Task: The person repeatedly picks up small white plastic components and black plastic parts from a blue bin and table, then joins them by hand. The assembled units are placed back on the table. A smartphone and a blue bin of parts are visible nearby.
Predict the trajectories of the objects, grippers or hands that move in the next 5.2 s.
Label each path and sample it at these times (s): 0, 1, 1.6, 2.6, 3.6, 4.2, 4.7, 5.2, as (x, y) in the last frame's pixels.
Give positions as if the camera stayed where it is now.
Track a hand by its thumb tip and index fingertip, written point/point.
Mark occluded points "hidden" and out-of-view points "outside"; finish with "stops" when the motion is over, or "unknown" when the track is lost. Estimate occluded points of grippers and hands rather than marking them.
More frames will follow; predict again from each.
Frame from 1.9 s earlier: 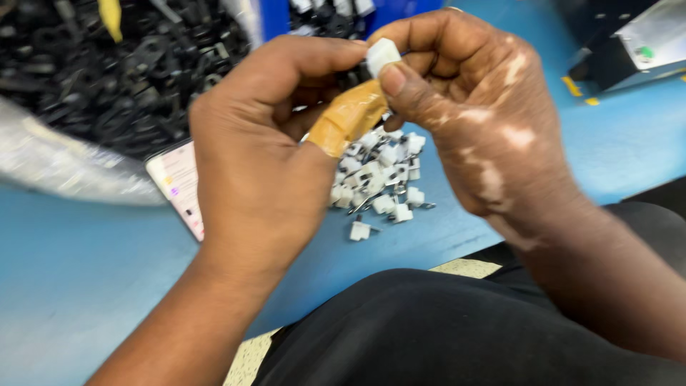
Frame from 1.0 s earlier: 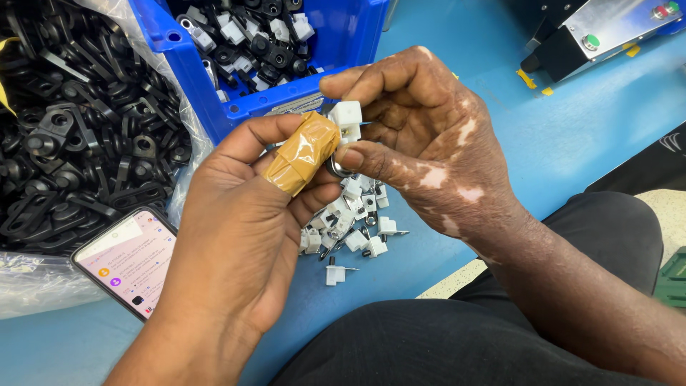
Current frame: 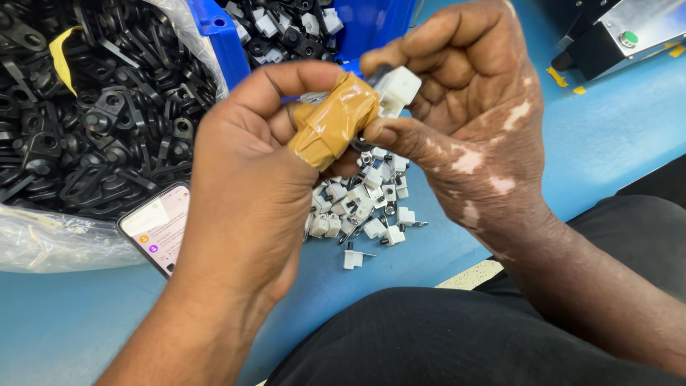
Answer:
white plastic component with metal tab: (397, 90) (408, 79) (389, 89) (386, 143) (360, 163) hidden hidden hidden
black plastic link: (377, 77) (347, 106) (341, 73) (393, 100) (356, 142) hidden hidden hidden
black plastic link: hidden hidden hidden hidden hidden (78, 87) (133, 198) (188, 228)
left hand: (353, 110)/(346, 81) (320, 86)/(311, 63) (326, 103)/(307, 59) (361, 105)/(351, 73) (312, 138)/(339, 138) (81, 104)/(55, 76) (142, 263)/(126, 197) (173, 275)/(154, 248)
right hand: (376, 129)/(421, 33) (371, 113)/(387, 78) (367, 110)/(379, 70) (353, 192)/(396, 57) (326, 210)/(351, 90) (326, 129)/(339, 55) (289, 177)/(271, 166) (229, 225)/(244, 202)

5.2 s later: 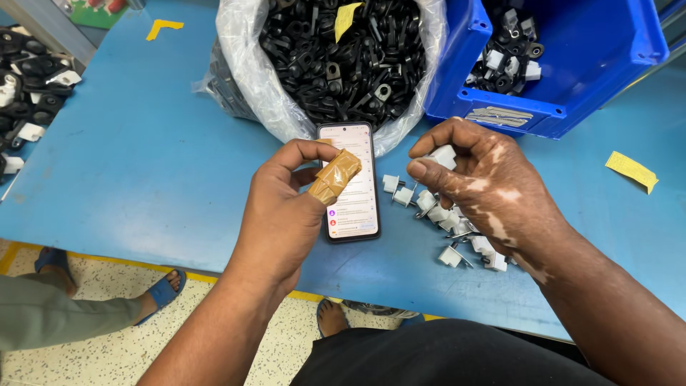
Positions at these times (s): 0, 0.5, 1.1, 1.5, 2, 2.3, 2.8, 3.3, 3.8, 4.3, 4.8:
black plastic link: (358, 158) (385, 200) (387, 151) (437, 173) (439, 133) (445, 140) (515, 112) (503, 134) (501, 107) (506, 136) (539, 121)
white plastic component with metal tab: (441, 160) (409, 169) (421, 161) (449, 141) (462, 124) (472, 123) (540, 110) (546, 119) (554, 113) (522, 141) (541, 151)
left hand: (344, 181)/(342, 156) (370, 195)/(388, 175) (373, 160)/(391, 151) (416, 146)/(425, 136) (426, 144)/(423, 91) (419, 150)/(427, 113) (478, 131)/(479, 110) (495, 111)/(491, 75) (477, 100)/(478, 69) (509, 102)/(498, 64) (525, 94)/(519, 69)
right hand: (401, 168)/(410, 160) (409, 190)/(404, 150) (429, 176)/(427, 146) (452, 155)/(449, 127) (456, 150)/(471, 107) (461, 156)/(497, 99) (530, 144)/(583, 90) (518, 140)/(560, 96) (510, 131)/(537, 98) (503, 160)/(543, 130) (489, 179)/(558, 137)

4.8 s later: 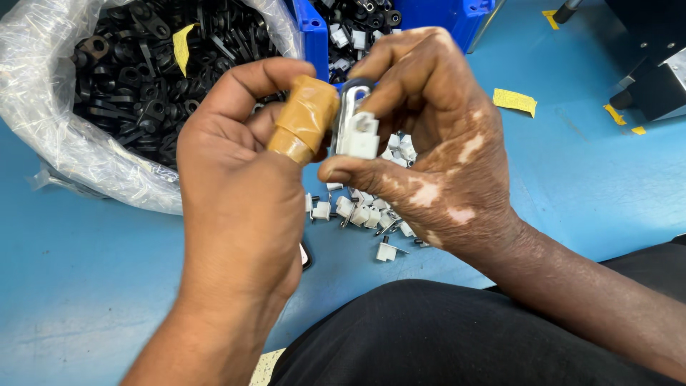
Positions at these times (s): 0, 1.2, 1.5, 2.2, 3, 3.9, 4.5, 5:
black plastic link: (347, 107) (359, 102) (366, 85) hidden hidden hidden hidden hidden
white plastic component with metal tab: (359, 136) (371, 129) (386, 93) hidden hidden hidden hidden hidden
black plastic link: hidden hidden hidden (254, 126) (343, 159) (372, 105) (377, 117) (394, 115)
white plastic component with metal tab: hidden hidden hidden hidden (364, 143) (392, 91) (401, 83) (420, 84)
left hand: (321, 85)/(314, 60) (321, 152)/(317, 68) (320, 193)/(308, 174) (227, 136)/(225, 125) (325, 152)/(331, 133) (385, 131)/(361, 89) (350, 100)/(360, 90) (380, 97)/(381, 86)
right hand: (322, 182)/(371, 117) (330, 184)/(381, 101) (380, 128)/(390, 79) (357, 187)/(334, 179) (364, 164)/(370, 134) (402, 113)/(392, 81) (403, 115)/(414, 59) (420, 121)/(433, 64)

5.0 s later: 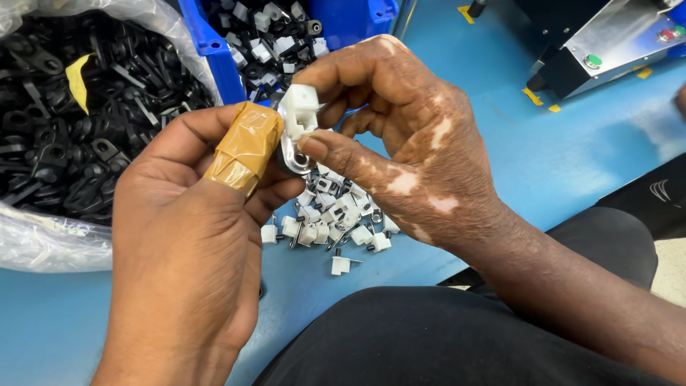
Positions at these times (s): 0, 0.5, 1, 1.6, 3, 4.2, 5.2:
black plastic link: (285, 145) (290, 147) (292, 150) (299, 151) (311, 125) (315, 107) (312, 87)
white plastic component with metal tab: (299, 113) (304, 114) (305, 118) (314, 117) (336, 111) (363, 96) (325, 127)
left hand: (262, 130)/(265, 116) (265, 147)/(268, 119) (268, 152)/(272, 120) (277, 140)/(281, 125) (276, 149)/(254, 105) (288, 95)/(282, 71) (293, 134)/(274, 80)
right hand: (307, 152)/(310, 90) (307, 148)/(313, 92) (311, 148)/(312, 95) (314, 148)/(316, 96) (325, 147)/(355, 101) (323, 121)/(341, 85) (311, 152)/(329, 105)

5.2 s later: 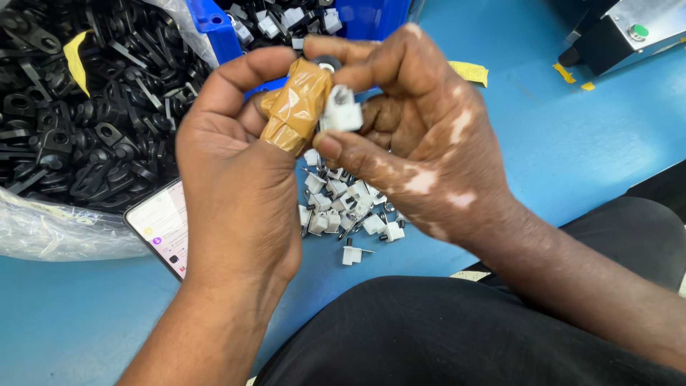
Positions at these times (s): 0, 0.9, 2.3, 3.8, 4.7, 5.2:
black plastic link: (327, 68) (332, 131) hidden hidden hidden hidden
white plastic component with metal tab: (341, 112) (349, 145) hidden hidden hidden hidden
black plastic link: hidden hidden (302, 171) (323, 256) (398, 269) (379, 247)
white plastic component with metal tab: hidden hidden hidden (443, 183) (455, 196) (423, 272)
left hand: (306, 120)/(286, 61) (301, 146)/(306, 125) (277, 151)/(295, 138) (297, 262)/(316, 231) (375, 279)/(385, 244) (363, 266)/(390, 255)
right hand: (325, 140)/(345, 87) (342, 184)/(349, 131) (412, 158)/(422, 152) (454, 192)/(455, 179) (448, 211)/(452, 188) (428, 288)/(426, 258)

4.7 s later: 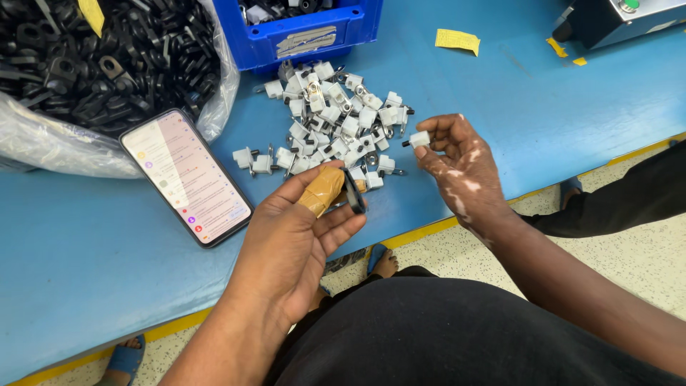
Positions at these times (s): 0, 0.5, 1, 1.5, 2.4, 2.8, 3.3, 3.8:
black plastic link: (353, 191) (334, 158) (485, 144) (638, 26) outside outside outside outside
white plastic component with metal tab: (419, 139) (365, 159) (479, 86) outside outside outside outside outside
left hand: (329, 196)/(344, 167) (316, 172)/(345, 170) (461, 131)/(460, 83) (602, 48)/outside outside outside outside outside
right hand: (411, 152)/(417, 132) (368, 175)/(370, 145) (486, 114)/(471, 73) outside outside outside outside outside

